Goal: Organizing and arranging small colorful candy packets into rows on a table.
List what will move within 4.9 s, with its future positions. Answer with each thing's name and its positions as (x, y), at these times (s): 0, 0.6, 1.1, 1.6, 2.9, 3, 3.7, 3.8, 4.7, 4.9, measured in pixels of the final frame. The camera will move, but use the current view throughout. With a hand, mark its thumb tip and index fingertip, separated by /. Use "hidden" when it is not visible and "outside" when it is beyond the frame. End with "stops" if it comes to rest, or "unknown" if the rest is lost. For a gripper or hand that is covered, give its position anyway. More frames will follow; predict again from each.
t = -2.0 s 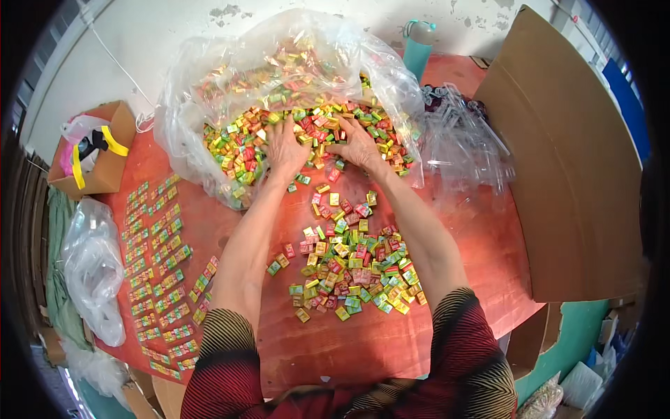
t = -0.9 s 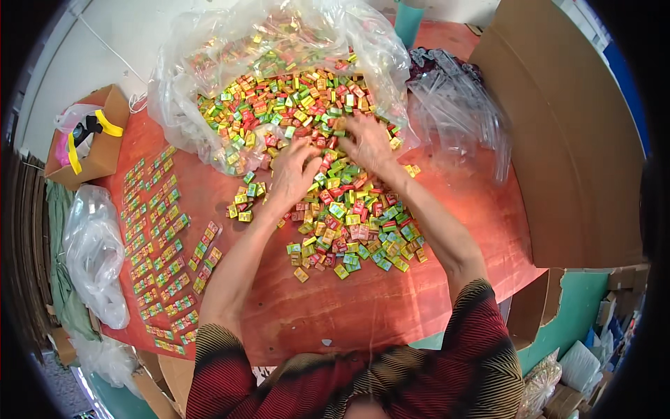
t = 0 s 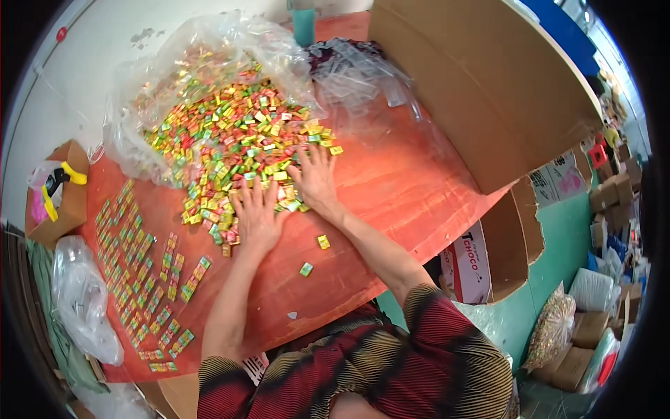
clear plastic tray: hidden hidden hidden hidden (346, 210) (347, 210) (305, 270) (306, 271) (304, 267) (306, 263)
clear plastic tray: hidden hidden (359, 176) (332, 231) (307, 282) (308, 281) (294, 288) (294, 288) (293, 291) (280, 291)
clear plastic tray: hidden (423, 115) (391, 183) (369, 203) stops
left hand: (289, 212)/(275, 180) (341, 251)/(337, 222) (316, 196)/(316, 183) (346, 271)/(342, 254) (312, 287)/(310, 274) (312, 287)/(310, 274) (303, 303)/(300, 293) (304, 300)/(302, 290) (289, 304)/(286, 296) (280, 301)/(276, 291)
right hand: (292, 170)/(304, 146) (415, 129)/(426, 117) (383, 207)/(381, 195) (369, 225)/(364, 218) (365, 211)/(369, 209) (365, 210)/(370, 208) (329, 274)/(328, 267) (333, 272)/(329, 266) (331, 269)/(331, 265) (332, 264)/(331, 261)

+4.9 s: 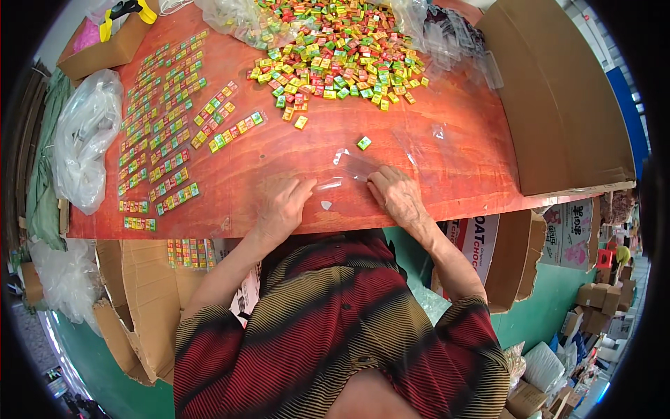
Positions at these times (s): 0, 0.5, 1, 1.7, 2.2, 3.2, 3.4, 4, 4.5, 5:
clear plastic tray: (358, 168) (373, 171) (373, 171) (373, 171) (373, 171) (373, 171) (373, 171) (343, 179) (336, 188) (338, 195)
clear plastic tray: (314, 186) (264, 171) hidden hidden hidden hidden hidden hidden hidden hidden
clear plastic tray: (411, 149) (411, 149) (411, 149) (411, 149) (411, 149) (411, 149) (411, 149) (420, 166) (436, 152) (426, 160)
left hand: (308, 198)/(311, 185) (293, 177)/(293, 167) (328, 257)/(341, 247) (347, 238)/(345, 229) (333, 232)/(337, 219) (330, 250)/(339, 245) (346, 207)/(356, 193) (345, 209)/(350, 186) (368, 214)/(375, 180) (347, 208)/(350, 184)
right hand: (374, 186)/(376, 182) (409, 174)/(412, 160) (436, 170)/(440, 162) (396, 223)/(394, 217) (375, 237)/(379, 233) (368, 226)/(367, 223) (382, 245)/(383, 242) (427, 181)/(432, 164) (442, 163)/(445, 142) (425, 172)/(428, 158)

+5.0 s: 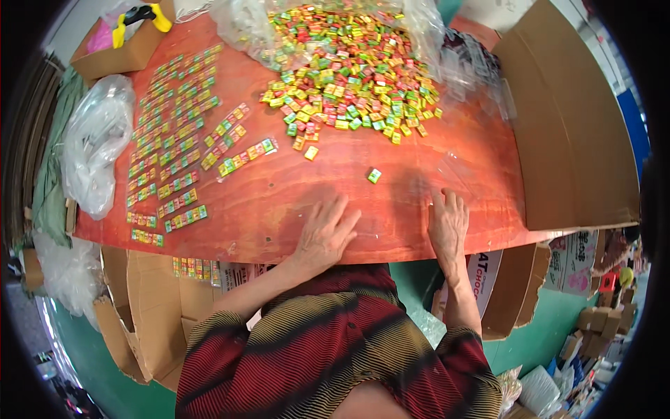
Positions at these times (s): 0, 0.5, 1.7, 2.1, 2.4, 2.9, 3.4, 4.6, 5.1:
row of candy packets: hidden hidden (311, 178) (309, 179) (322, 172) (325, 174) (327, 177) (338, 177) (353, 179)
left hand: (353, 237)/(357, 215) (332, 153)/(329, 139) (315, 186)/(312, 173) (314, 188)/(312, 168) (325, 184)/(326, 166) (315, 192)/(310, 166) (327, 195)/(331, 166) (337, 188)/(345, 164) (357, 191)/(357, 169)
right hand: (433, 204)/(437, 191) (361, 171)/(363, 153) (327, 170)/(324, 148) (339, 179)/(334, 157) (354, 182)/(349, 164) (318, 158)/(316, 152) (362, 176)/(356, 164) (369, 182)/(368, 171) (372, 168)/(376, 157)

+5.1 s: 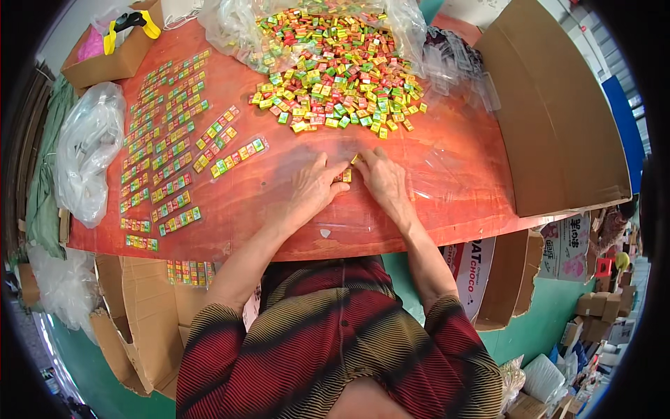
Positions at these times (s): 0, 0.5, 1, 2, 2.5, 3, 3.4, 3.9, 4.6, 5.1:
green candy packet: (372, 158) (372, 158) (363, 164) (346, 176) (351, 176) (353, 176) (352, 177) (351, 179) (349, 215) (349, 225)
row of candy packets: (342, 176) (337, 175) (334, 175) (337, 174) (341, 176) (342, 175) (345, 174) (343, 176) (340, 211) (332, 224)
left hand: (347, 188)/(346, 166) (339, 187)/(339, 173) (332, 184)/(332, 169) (333, 185)/(334, 171) (332, 186)/(334, 166) (336, 188)/(338, 170) (335, 187)/(338, 170) (337, 187)/(339, 170) (332, 219)/(331, 199) (332, 250)/(327, 217)
right hand: (361, 164)/(364, 154) (376, 163)/(378, 150) (346, 176)/(353, 164) (377, 149)/(382, 138) (355, 190)/(353, 163) (379, 172)/(377, 158) (371, 181)/(366, 161) (360, 193)/(355, 168) (358, 225)/(356, 205) (352, 260)/(364, 224)

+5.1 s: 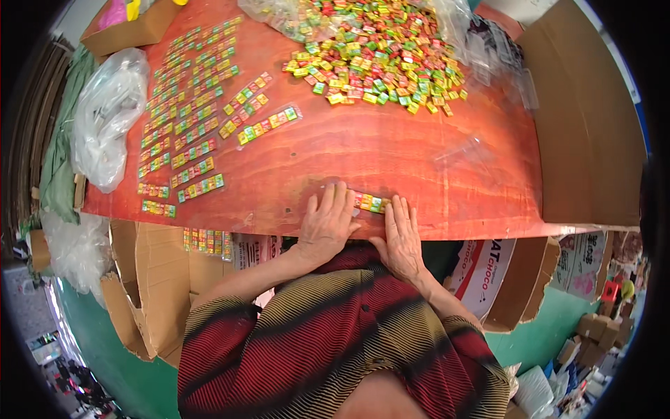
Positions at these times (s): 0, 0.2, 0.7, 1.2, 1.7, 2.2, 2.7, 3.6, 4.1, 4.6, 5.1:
pile of colorful candy packets: (377, 58) (377, 58) (377, 58) (377, 58) (377, 58) (377, 58) (377, 58) (379, 42) stops
clear plastic tray: (358, 201) (358, 200) (320, 183) (261, 145) (256, 148) stops
clear plastic tray: (460, 154) (460, 154) (460, 154) (460, 154) (427, 154) (390, 174) (378, 191) (362, 192) stops
clear plastic tray: (483, 159) (483, 159) (483, 159) (483, 159) (450, 154) (451, 160) (449, 162) (458, 163) (458, 163) (458, 163) hidden
row of candy packets: (360, 201) (359, 200) (319, 183) (264, 145) (256, 148) stops
row of candy packets: hidden hidden hidden hidden hidden hidden hidden hidden (350, 138) (345, 136) (338, 143)
left hand: (356, 228)/(354, 194) (354, 233)/(354, 194) (339, 217)/(327, 180) (275, 153)/(261, 127) (401, 196)/(406, 165) (373, 188)/(379, 173) (358, 209)/(362, 189) (346, 119)/(341, 96) (347, 174)/(345, 157) (342, 144)/(340, 127) (326, 146)/(331, 132)
right hand: (374, 241)/(391, 205) (368, 247)/(388, 205) (340, 228)/(345, 183) (354, 174)/(354, 147) (419, 176)/(426, 155) (450, 176)/(449, 162) (448, 178)/(444, 166) (355, 113)/(350, 94) (384, 172)/(380, 159) (359, 142)/(361, 128) (362, 140)/(365, 136)

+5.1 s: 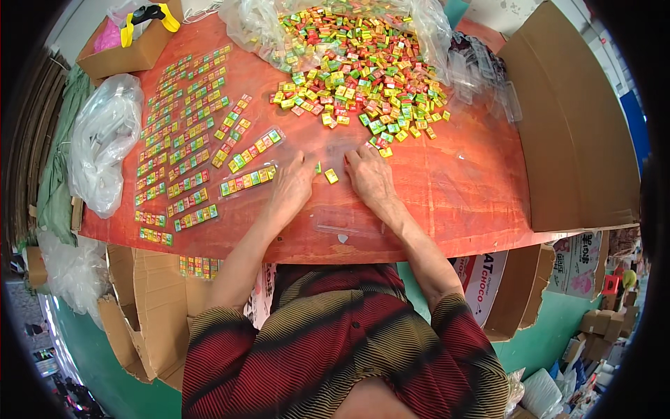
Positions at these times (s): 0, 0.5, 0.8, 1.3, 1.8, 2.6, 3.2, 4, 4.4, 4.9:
row of candy packets: (327, 172) (333, 174) (336, 173) (351, 165) (356, 177) (364, 174) (367, 178) (371, 180) (360, 176) (358, 178)
left hand: (315, 175)/(320, 161) (338, 190)/(331, 166) (338, 184)/(335, 163) (349, 176)/(350, 154) (358, 191)/(358, 167) (360, 183)/(360, 167) (360, 188)/(361, 171) (360, 189)/(361, 172) (350, 188)/(357, 169) (349, 186)/(354, 171)
right hand: (350, 168)/(352, 164) (358, 176)/(361, 158) (362, 184)/(367, 164) (373, 171)/(372, 159) (367, 182)/(364, 168) (387, 156)/(394, 151) (390, 169)/(386, 152) (391, 187)/(396, 164) (379, 190)/(376, 170) (377, 190)/(374, 171)

